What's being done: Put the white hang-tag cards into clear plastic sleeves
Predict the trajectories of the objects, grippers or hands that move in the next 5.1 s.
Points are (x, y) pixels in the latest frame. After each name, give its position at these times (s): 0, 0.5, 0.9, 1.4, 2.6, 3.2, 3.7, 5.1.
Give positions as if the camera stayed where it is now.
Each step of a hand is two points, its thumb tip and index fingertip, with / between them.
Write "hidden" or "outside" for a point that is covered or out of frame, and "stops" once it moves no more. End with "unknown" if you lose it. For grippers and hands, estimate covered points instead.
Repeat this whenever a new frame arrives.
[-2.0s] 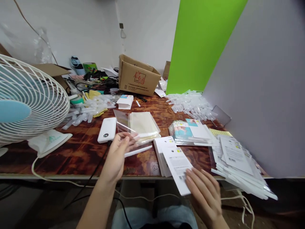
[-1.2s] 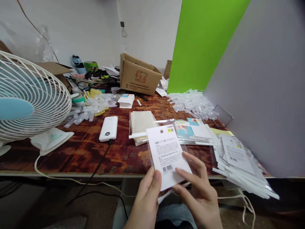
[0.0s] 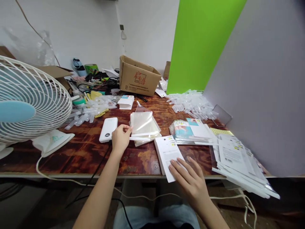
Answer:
white hang-tag card: (171, 158) (178, 181) (165, 173) (160, 157) (163, 169) (198, 152) (235, 158) (237, 155)
clear plastic sleeve: (142, 124) (137, 123) (152, 143) (160, 158) (164, 171) (198, 160) (235, 161) (237, 158)
white hang-tag card: hidden hidden hidden hidden hidden (170, 156) (170, 156) (165, 168)
clear plastic sleeve: hidden hidden hidden (151, 126) (141, 213) (160, 190) (121, 156) (161, 165)
left hand: (132, 127)/(131, 129) (134, 130)/(132, 135) (147, 140)/(149, 135) (156, 163)/(164, 155) (157, 175)/(166, 180) (162, 178)/(163, 185) (129, 158)/(119, 139) (157, 164)/(167, 158)
right hand: (177, 173)/(168, 167) (186, 212)/(174, 202) (175, 206)/(163, 194) (165, 187)/(156, 172) (171, 199)/(172, 163) (210, 177)/(212, 168) (216, 167)/(218, 154) (179, 195)/(165, 183)

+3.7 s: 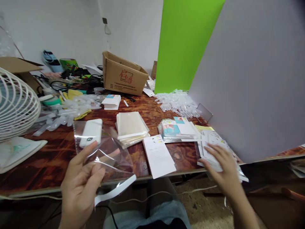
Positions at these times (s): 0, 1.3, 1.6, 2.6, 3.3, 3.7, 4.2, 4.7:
white hang-tag card: (159, 156) (153, 169) (152, 173) (218, 152) stops
clear plastic sleeve: (103, 162) (149, 167) (151, 176) (218, 154) stops
white hang-tag card: hidden hidden hidden (159, 155) (159, 158) (159, 160) (167, 163) (151, 179)
clear plastic sleeve: hidden hidden hidden (132, 125) (118, 125) (117, 125) (123, 132) (127, 136)
left hand: (113, 164)/(102, 143) (145, 166)/(155, 159) (149, 180)/(157, 171) (124, 128)/(117, 128) (109, 123)/(114, 120) (107, 128)/(112, 122) (113, 133)/(111, 123) (116, 141)/(118, 130)
right hand: (200, 161)/(202, 149) (167, 195)/(153, 185) (160, 194)/(154, 183) (198, 168)/(201, 154) (170, 178)/(162, 170) (169, 180)/(160, 174) (180, 188)/(167, 176) (162, 209)/(150, 199)

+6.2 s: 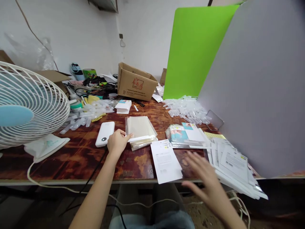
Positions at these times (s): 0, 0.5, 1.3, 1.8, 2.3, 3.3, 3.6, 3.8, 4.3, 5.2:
white hang-tag card: (166, 162) (172, 166) (159, 161) (183, 154) (231, 161) stops
clear plastic sleeve: (141, 128) (139, 129) (156, 151) (183, 162) (230, 163) stops
white hang-tag card: hidden hidden hidden (159, 153) (159, 153) (166, 189) (164, 181) (162, 176) (163, 175) (167, 179)
clear plastic sleeve: hidden hidden hidden hidden (141, 129) (141, 138) (145, 144) (154, 147) (153, 157) (156, 153)
left hand: (131, 134)/(126, 136) (127, 132)/(127, 134) (146, 161)/(152, 155) (150, 164)/(162, 162) (133, 135)/(126, 135) (134, 143)/(132, 131) (136, 146)/(139, 134) (146, 157)/(159, 147) (147, 159)/(148, 147) (160, 174)/(154, 151)
right hand: (186, 179)/(187, 159) (180, 187)/(171, 179) (164, 185)/(156, 173) (190, 179)/(191, 173) (192, 175)/(195, 157) (182, 222)/(171, 216) unknown

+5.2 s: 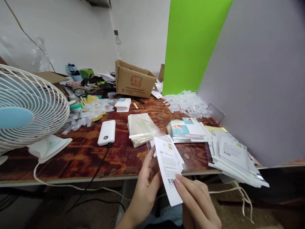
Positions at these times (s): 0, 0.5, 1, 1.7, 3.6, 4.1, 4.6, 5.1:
white hang-tag card: (169, 170) (172, 165) (163, 171) (173, 166) (227, 146) (227, 146) hidden hidden
clear plastic sleeve: (157, 148) (161, 156) (152, 163) (171, 172) (227, 148) (227, 148) hidden hidden
white hang-tag card: hidden hidden (169, 147) hidden (164, 176) (167, 160) (206, 156) (235, 153)
clear plastic sleeve: hidden hidden hidden hidden (149, 154) (164, 164) (205, 159) (234, 155)
left hand: (162, 168)/(155, 146) (165, 169)/(172, 166) (163, 185)/(167, 173) (176, 208)/(179, 191) (149, 162)/(156, 157) (160, 179)/(165, 171) (153, 133)/(152, 132) (134, 127)/(126, 125)
right hand: (185, 195)/(175, 182) (188, 188)/(175, 178) (184, 193)/(175, 183) (188, 193)/(188, 176) (176, 199)/(165, 194) (175, 187)/(173, 176) unknown

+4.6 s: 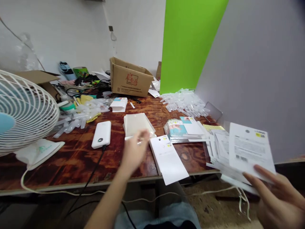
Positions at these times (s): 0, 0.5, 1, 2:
white hang-tag card: (205, 158) (234, 154) stops
clear plastic sleeve: (203, 162) (233, 156) stops
white hang-tag card: (169, 160) (168, 159) (178, 171) (143, 156)
clear plastic sleeve: (138, 125) (138, 125) (134, 128) (137, 135)
left hand: (149, 136)/(148, 134) (130, 129)/(122, 127) (123, 129)/(124, 129) (136, 150)/(141, 144)

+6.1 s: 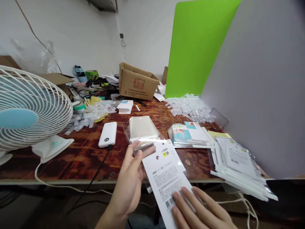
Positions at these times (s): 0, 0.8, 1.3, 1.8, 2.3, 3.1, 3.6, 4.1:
white hang-tag card: hidden (214, 164) (238, 158) (238, 158) (238, 158) (238, 158) (238, 158) hidden
clear plastic sleeve: (145, 145) (212, 171) (238, 160) (238, 160) (238, 160) (238, 160) (238, 160) hidden
white hang-tag card: hidden (171, 157) (171, 157) (171, 161) (169, 180) (167, 165) (200, 169) (237, 161)
clear plastic sleeve: hidden (143, 130) (141, 131) (133, 131) (144, 146) (166, 167) (200, 177) (237, 164)
left hand: (144, 149)/(140, 140) (177, 172)/(176, 161) (137, 136)/(128, 134) (130, 137)/(125, 139) (144, 144)/(151, 141) (163, 175)/(170, 165) (202, 194)/(216, 189) (135, 132)/(130, 135)

